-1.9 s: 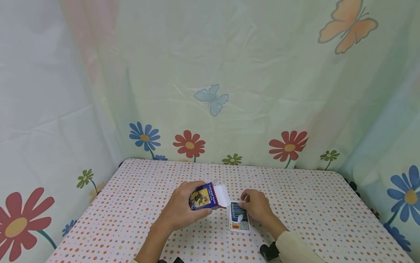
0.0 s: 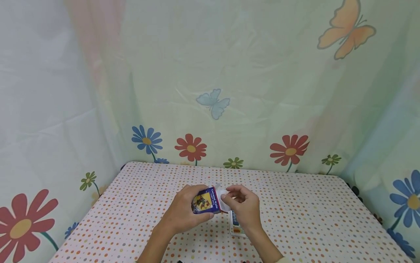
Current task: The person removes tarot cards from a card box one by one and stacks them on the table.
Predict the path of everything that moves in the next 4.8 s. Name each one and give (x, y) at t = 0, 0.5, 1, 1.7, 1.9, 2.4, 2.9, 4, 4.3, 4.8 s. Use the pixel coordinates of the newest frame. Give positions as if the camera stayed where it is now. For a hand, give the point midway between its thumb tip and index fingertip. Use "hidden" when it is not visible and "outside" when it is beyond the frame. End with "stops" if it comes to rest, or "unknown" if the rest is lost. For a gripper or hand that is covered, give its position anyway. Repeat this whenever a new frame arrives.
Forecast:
tarot card with black sky and red figure: hidden hidden hidden (219, 199) (220, 200) (221, 199) (224, 200) (227, 198) (228, 197) (229, 195)
right hand: (233, 193) (227, 198) (228, 201) (227, 202) (227, 202) (229, 201) (232, 201) (243, 194) (243, 191) (248, 185)

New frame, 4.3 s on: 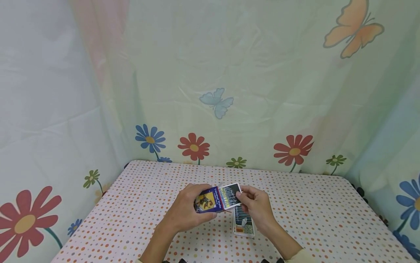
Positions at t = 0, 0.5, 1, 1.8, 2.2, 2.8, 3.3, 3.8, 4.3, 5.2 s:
tarot card with black sky and red figure: (230, 197) (232, 194) (233, 196) (230, 195) (230, 193) (233, 196) (244, 205) (244, 214) (243, 218) (242, 219)
right hand: (246, 190) (251, 185) (249, 182) (244, 185) (245, 186) (249, 187) (258, 195) (257, 202) (255, 207) (254, 211)

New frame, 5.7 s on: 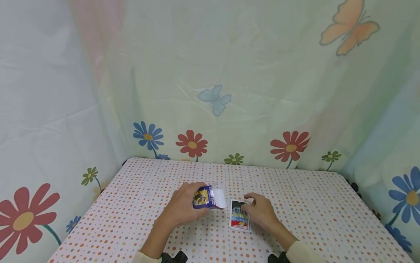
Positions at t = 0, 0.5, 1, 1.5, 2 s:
purple tarot card box: (204, 197) (200, 201) (199, 208) stops
left hand: (217, 197) (210, 200) (212, 207) stops
right hand: (253, 202) (255, 204) (251, 204) (246, 211) (246, 210)

